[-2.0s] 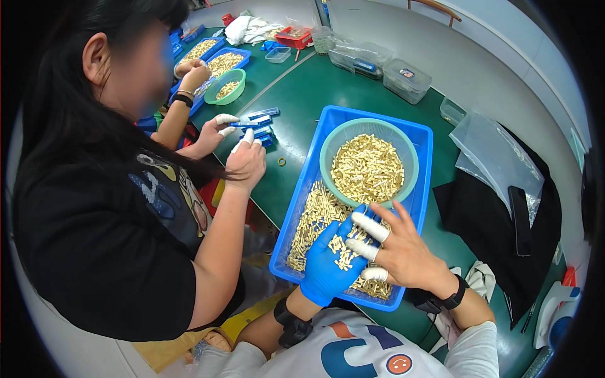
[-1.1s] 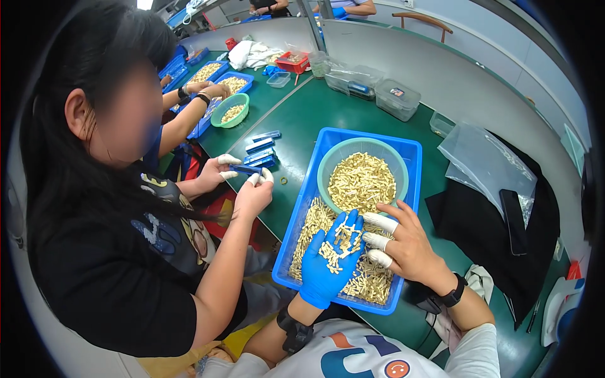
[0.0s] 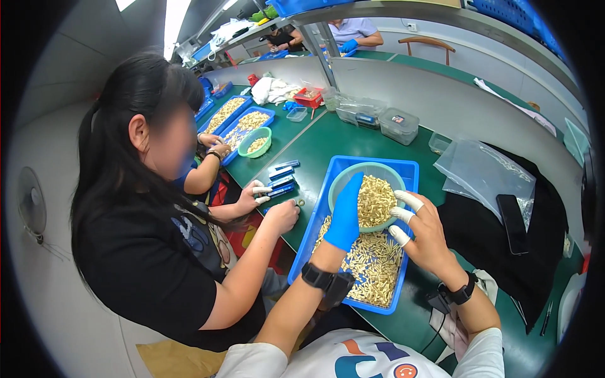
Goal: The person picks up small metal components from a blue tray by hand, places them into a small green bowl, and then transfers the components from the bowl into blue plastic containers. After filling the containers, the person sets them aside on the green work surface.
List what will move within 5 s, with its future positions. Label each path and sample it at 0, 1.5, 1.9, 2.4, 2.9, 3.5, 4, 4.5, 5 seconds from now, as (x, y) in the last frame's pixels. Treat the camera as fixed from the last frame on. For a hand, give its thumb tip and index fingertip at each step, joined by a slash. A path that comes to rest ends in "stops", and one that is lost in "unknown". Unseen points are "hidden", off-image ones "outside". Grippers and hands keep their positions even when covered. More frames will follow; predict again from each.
handful of small brass components: hidden hidden (362, 269) (362, 261) (374, 263) (382, 273) (373, 273) (376, 274) (378, 276)
left hand: (351, 181)/(363, 177) (396, 305)/(383, 302) (370, 253)/(373, 266) (356, 245)/(368, 246) (367, 245)/(379, 247) (377, 253)/(390, 256) (372, 254)/(387, 260) (376, 260)/(390, 259) (380, 270)/(390, 260)
right hand: (395, 229)/(395, 210) (389, 237)/(385, 222) (387, 244)/(382, 229) (375, 259)/(368, 247) (302, 191)/(305, 189) (296, 203)/(296, 200) (296, 198)/(296, 197) (300, 201)/(299, 202) (311, 214)/(312, 206)

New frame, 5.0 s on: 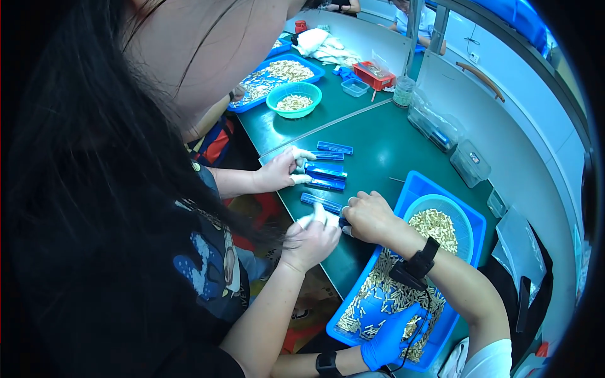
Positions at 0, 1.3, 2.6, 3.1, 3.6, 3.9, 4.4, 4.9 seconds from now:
handful of small brass components: (413, 327) (410, 328) (397, 312) (398, 298) (396, 309) (393, 309) (395, 308) (398, 304)
slim blue plastic container: (343, 221) (375, 205) (325, 195) (270, 156) stops
left hand: (420, 323)/(428, 313) (414, 322)/(424, 314) (402, 314)/(407, 300) (396, 279)/(413, 266) (395, 286)/(414, 274) (395, 286)/(416, 271) (391, 286)/(415, 271) (391, 284)/(413, 266)
right hand: (349, 227)/(352, 217) (380, 217)/(380, 202) (325, 197)/(331, 180) (425, 281)/(424, 262) (397, 334)/(401, 306) (406, 329)/(410, 299) (404, 333)/(406, 304) (418, 328)/(419, 300)

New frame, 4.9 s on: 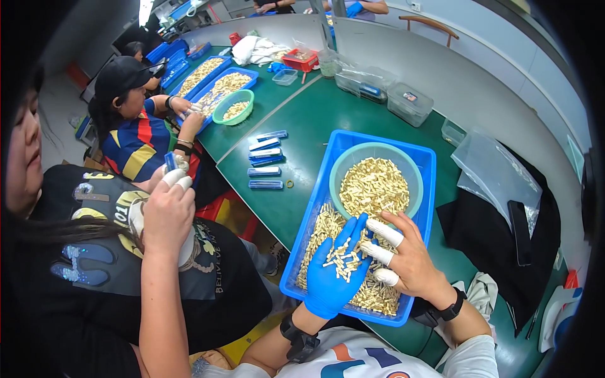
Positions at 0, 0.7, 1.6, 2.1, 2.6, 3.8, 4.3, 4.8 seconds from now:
handful of small brass components: (345, 259) (352, 254) (363, 248) (355, 252) (354, 254) stops
slim blue plastic container: (171, 163) (171, 163) (172, 183) (178, 187) (194, 186) stops
left hand: (327, 240)/(354, 220) (356, 248)/(360, 228) (348, 237)/(365, 223) (365, 252)/(362, 231) (353, 248)/(356, 233) (339, 239)/(357, 229) (337, 240)/(351, 232) (338, 242)/(352, 231)
right hand: (369, 280)/(361, 251) (244, 201)/(239, 188) (191, 173)/(194, 166) (199, 174)/(204, 165) (214, 166)/(220, 171) (206, 167)/(210, 169) (208, 169)/(208, 170) (207, 174)/(214, 173)

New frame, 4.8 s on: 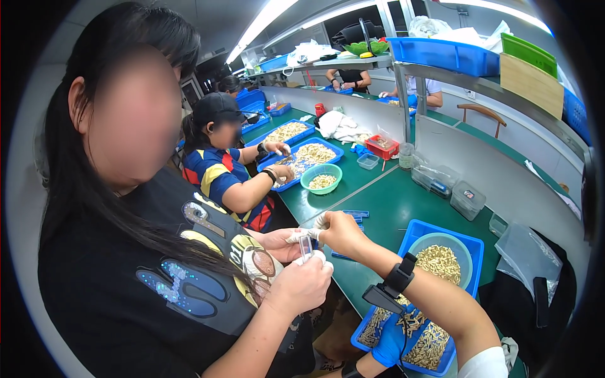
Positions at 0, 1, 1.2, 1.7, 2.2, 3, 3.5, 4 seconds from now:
handful of small brass components: (411, 320) (410, 317) (410, 325) (410, 321) (413, 323) (411, 325) (435, 271) hidden
slim blue plastic container: (319, 241) (339, 246) stops
left hand: (404, 309)/(417, 301) (403, 304)/(419, 289) (408, 308)/(423, 293) (402, 306)/(420, 293) (408, 307)/(427, 295) (403, 309)/(427, 300) (432, 267)/(437, 261) (430, 372)/(427, 358)
right hand: (313, 234)/(317, 235) (438, 316)/(435, 305) (423, 346)/(420, 328) (426, 339)/(426, 314) (427, 340)/(425, 317) (422, 339)/(423, 312) (452, 315)/(457, 286) (453, 317)/(459, 293)

